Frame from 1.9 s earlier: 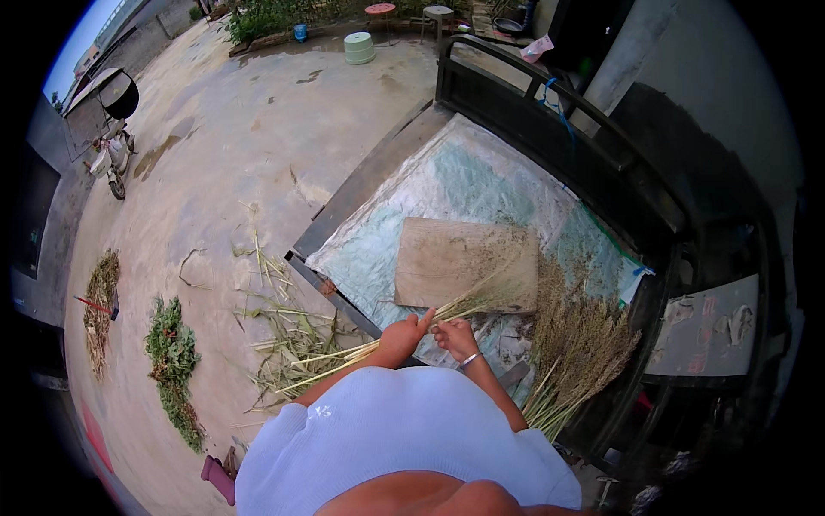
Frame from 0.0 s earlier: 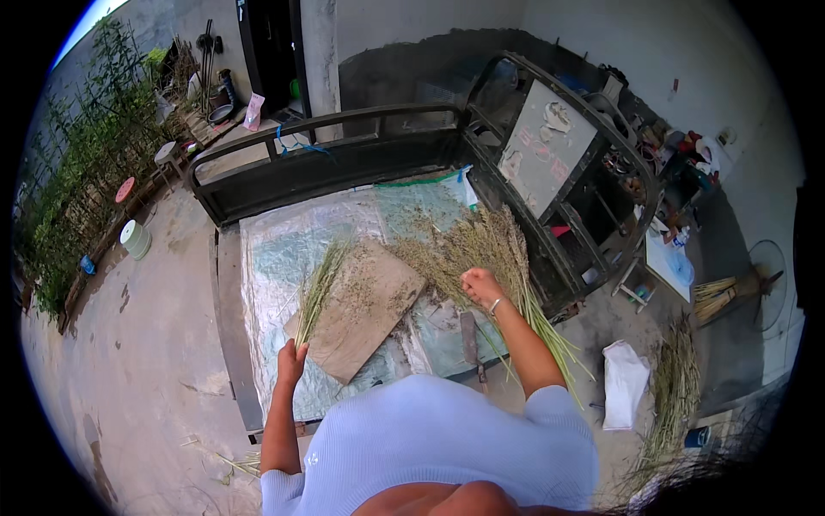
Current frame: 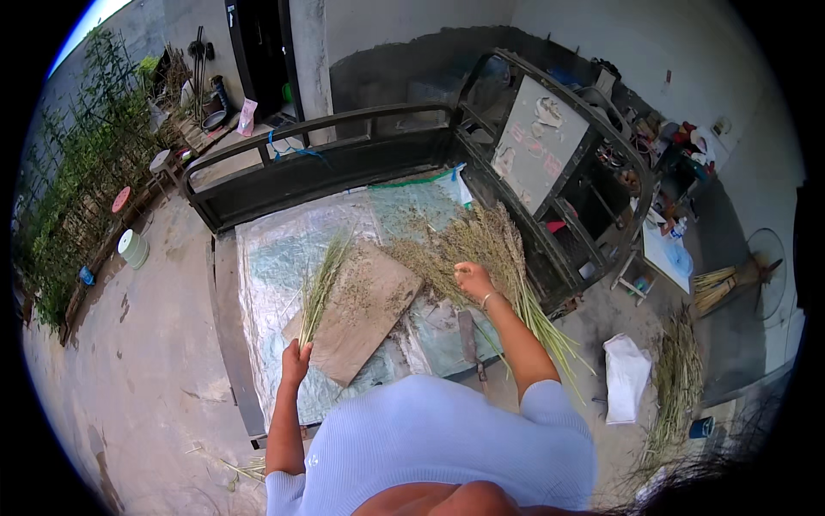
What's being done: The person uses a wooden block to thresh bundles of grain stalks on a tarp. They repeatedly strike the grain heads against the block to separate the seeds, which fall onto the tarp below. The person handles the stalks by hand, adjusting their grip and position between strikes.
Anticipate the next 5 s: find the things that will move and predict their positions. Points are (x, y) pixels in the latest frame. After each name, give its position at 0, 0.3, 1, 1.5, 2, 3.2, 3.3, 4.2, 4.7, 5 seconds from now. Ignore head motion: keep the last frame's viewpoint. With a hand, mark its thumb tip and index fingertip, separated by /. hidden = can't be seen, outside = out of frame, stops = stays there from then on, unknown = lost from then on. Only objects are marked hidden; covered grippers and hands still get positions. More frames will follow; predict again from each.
thin bundle of green threshed stalks: (313, 307) (381, 315) (407, 336) (405, 344) (361, 324) (448, 312) (441, 311) (371, 344) (361, 349) (381, 338)
left hand: (310, 345)/(303, 353) (360, 345)/(350, 353) (383, 348)/(368, 351) (381, 354)/(368, 356) (339, 344)/(331, 358) (426, 331)/(422, 344) (418, 333)/(414, 346) (358, 375)/(365, 388) (351, 377)/(359, 392) (377, 373)/(377, 386)
right hand: (456, 274)/(455, 271) (391, 322)/(383, 310) (408, 332)/(410, 330) (424, 332)/(424, 328) (464, 287)/(471, 282) (491, 293)/(496, 301) (488, 284)/(490, 292) (412, 270)/(413, 274) (431, 248)/(430, 258) (410, 264)/(412, 269)

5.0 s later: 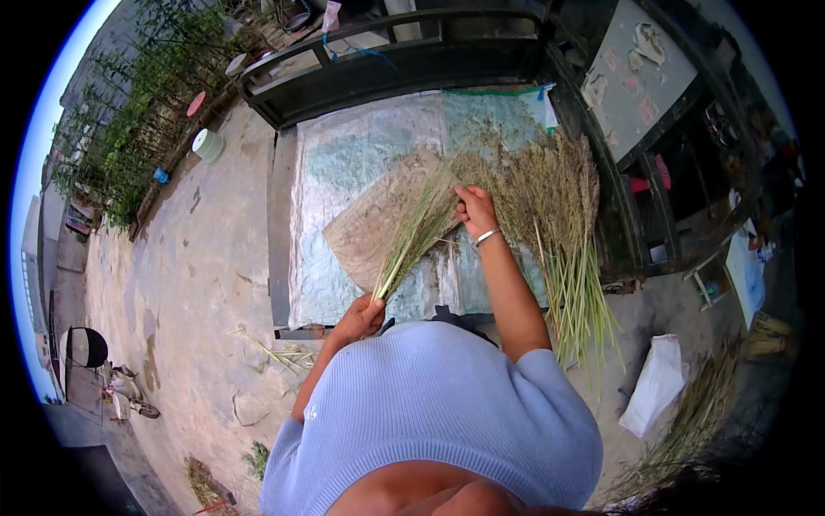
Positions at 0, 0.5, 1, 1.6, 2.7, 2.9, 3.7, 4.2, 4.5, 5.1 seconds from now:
thin bundle of green threshed stalks: (398, 262) (369, 254) (382, 248) (383, 251) (384, 239) (389, 243) (308, 299) (383, 242) (424, 216) (317, 264)
left hand: (382, 299)/(379, 312) (361, 285)/(366, 301) (376, 279)/(381, 290) (384, 283)/(376, 287) (385, 271)/(382, 276) (390, 275)/(388, 281) (322, 320)/(317, 328) (387, 266)/(381, 272) (415, 243)/(407, 243) (322, 292)/(309, 286)
right hand: (457, 186)/(458, 192) (483, 178)/(477, 187) (401, 255)/(401, 252) (408, 243)/(423, 257) (404, 241)/(413, 256) (411, 242)/(419, 258) (507, 329)/(509, 331) (507, 369)/(507, 372) (499, 386)/(499, 389) (480, 351)/(485, 352)

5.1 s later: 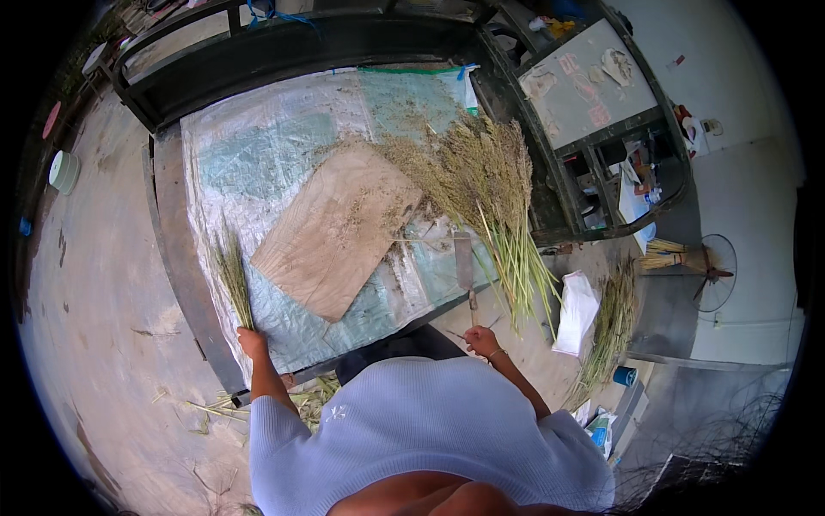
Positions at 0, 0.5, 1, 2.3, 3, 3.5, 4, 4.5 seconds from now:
thin bundle of green threshed stalks: (241, 299) (259, 324) (253, 317) stops
bundle of grain stalks with seed heads: hidden (478, 224) (477, 216) (461, 224) (442, 208) (472, 219) (482, 213) (483, 127)
left hand: (260, 331)/(244, 330) (300, 383)/(288, 387) (351, 384)/(347, 387) (369, 369)/(367, 372) (385, 379)/(381, 382) (389, 376)/(387, 378) (382, 362)/(379, 365) (471, 213)/(456, 191)
right hand: (464, 336)/(465, 335) (485, 279)/(490, 274) (490, 241)/(488, 241) (471, 249)/(475, 253) (445, 238)/(451, 247) (476, 253)/(481, 251) (486, 245)/(492, 252) (487, 158)/(488, 175)

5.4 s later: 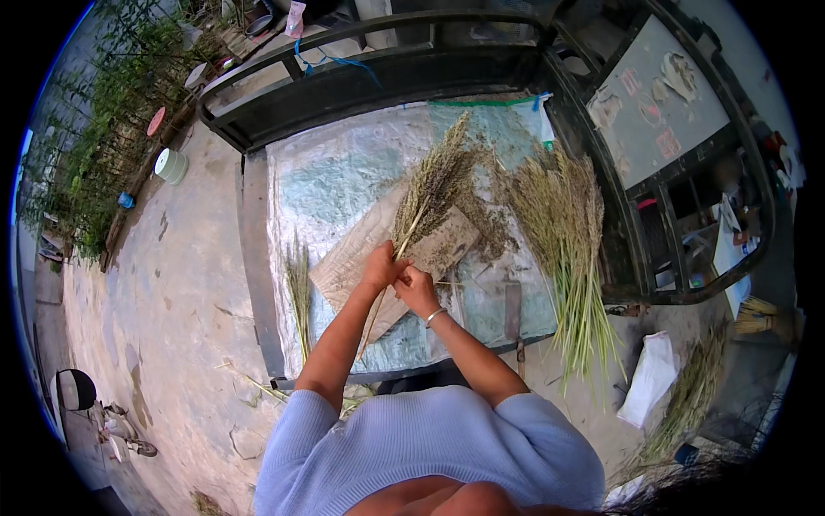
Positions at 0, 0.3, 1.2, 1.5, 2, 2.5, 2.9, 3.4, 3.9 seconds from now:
bundle of grain stalks with seed heads: (411, 226) (414, 240) (407, 271) (403, 272) (399, 276) (383, 275) (380, 289) (399, 291) (394, 288)
cleaver knife with wooden handle: (513, 319) (513, 319) (513, 319) (513, 319) (513, 319) (513, 319) (513, 319) (532, 316) (525, 318)
left hand: (411, 262)/(389, 257) (415, 273)/(392, 269) (396, 309)/(385, 298) (395, 324)/(385, 326) (398, 312)/(393, 320) (385, 323)/(376, 321) (381, 335)/(374, 337) (399, 326)/(393, 335) (397, 324)/(389, 323)
right hand: (393, 280)/(398, 279) (387, 293)/(392, 299) (400, 268)/(405, 274) (397, 265)/(395, 268) (472, 281)/(469, 285) (357, 320)/(356, 323) (428, 323)/(432, 321) (528, 330)/(546, 324) (535, 340)/(539, 338)

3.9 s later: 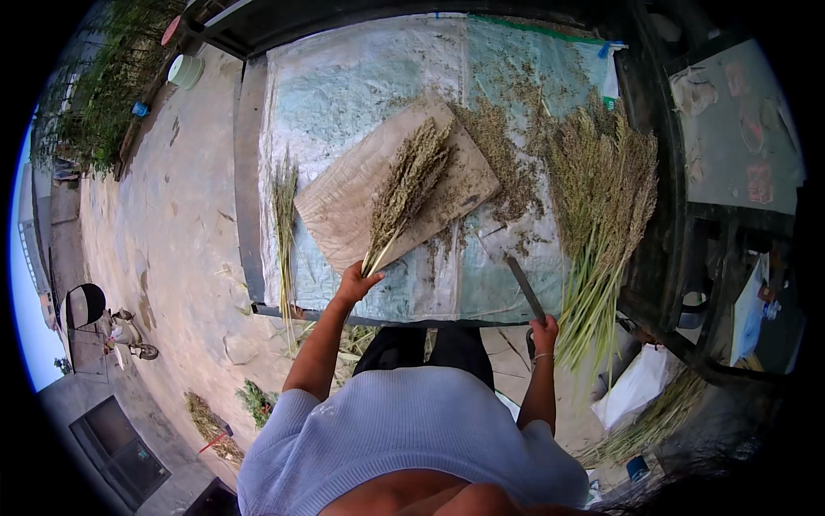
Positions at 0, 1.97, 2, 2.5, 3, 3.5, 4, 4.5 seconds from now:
bundle of grain stalks with seed heads: (388, 228) (400, 208) (401, 207) (399, 205) (411, 208) (407, 217) (409, 204) (411, 208)
cleaver knife with wooden handle: (530, 297) (457, 209) (425, 217) (490, 164) (484, 163) (473, 144) (450, 183) (479, 163)
left hand: (382, 273)/(375, 267) (381, 240)/(368, 248) (381, 240)/(368, 249) (378, 238)/(364, 247) (393, 247)/(380, 256) (391, 260)/(378, 270) (392, 242)/(379, 251) (394, 244)/(384, 252)
right hand: (533, 322)/(538, 321) (434, 207)/(443, 206) (421, 223)/(429, 220) (472, 161)/(478, 159) (468, 162)/(474, 161) (455, 145)/(462, 140) (452, 192)/(463, 192) (470, 163)/(480, 163)

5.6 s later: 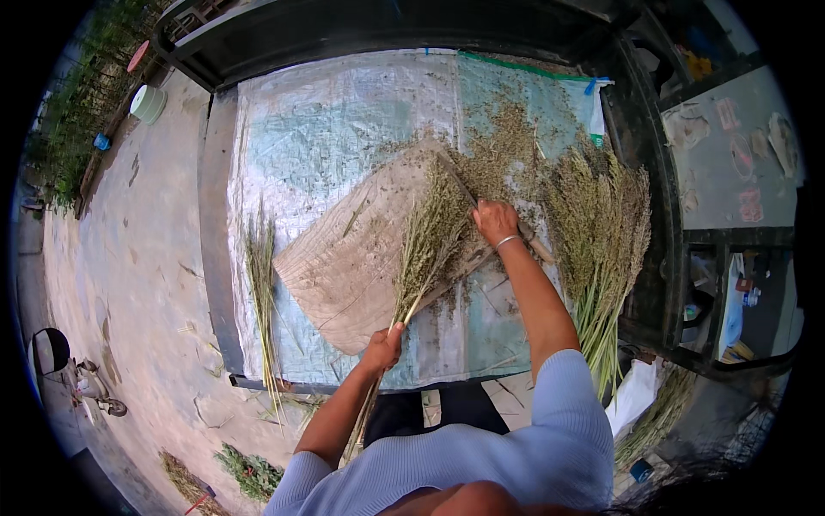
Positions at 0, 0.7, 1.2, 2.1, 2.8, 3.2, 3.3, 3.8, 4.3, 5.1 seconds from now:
bundle of grain stalks with seed heads: (414, 281) (410, 268) (410, 268) (408, 266) (403, 273) (401, 276) (402, 276) (405, 273) (399, 265) (399, 268)
cleaver knife with wooden handle: (487, 210) (508, 209) (476, 214) (455, 250) (431, 290) (493, 236) (424, 299) (470, 268) (512, 228) (456, 268)
left hand: (400, 323)/(396, 345) (389, 305)/(385, 332) (396, 302)/(394, 326) (394, 311)/(377, 320) (386, 308)/(367, 307) (381, 308)/(370, 309) (371, 308)/(367, 307) (372, 306)/(369, 305) (364, 295)/(361, 291) (368, 296)/(366, 291)
right hand: (475, 210)/(485, 211) (497, 204)/(506, 208) (463, 214)/(474, 214) (443, 250)/(456, 250) (425, 289)/(437, 286) (480, 242)/(492, 243) (416, 303)/(427, 299) (455, 267)/(467, 266) (504, 226)/(515, 228) (446, 271)/(457, 267)

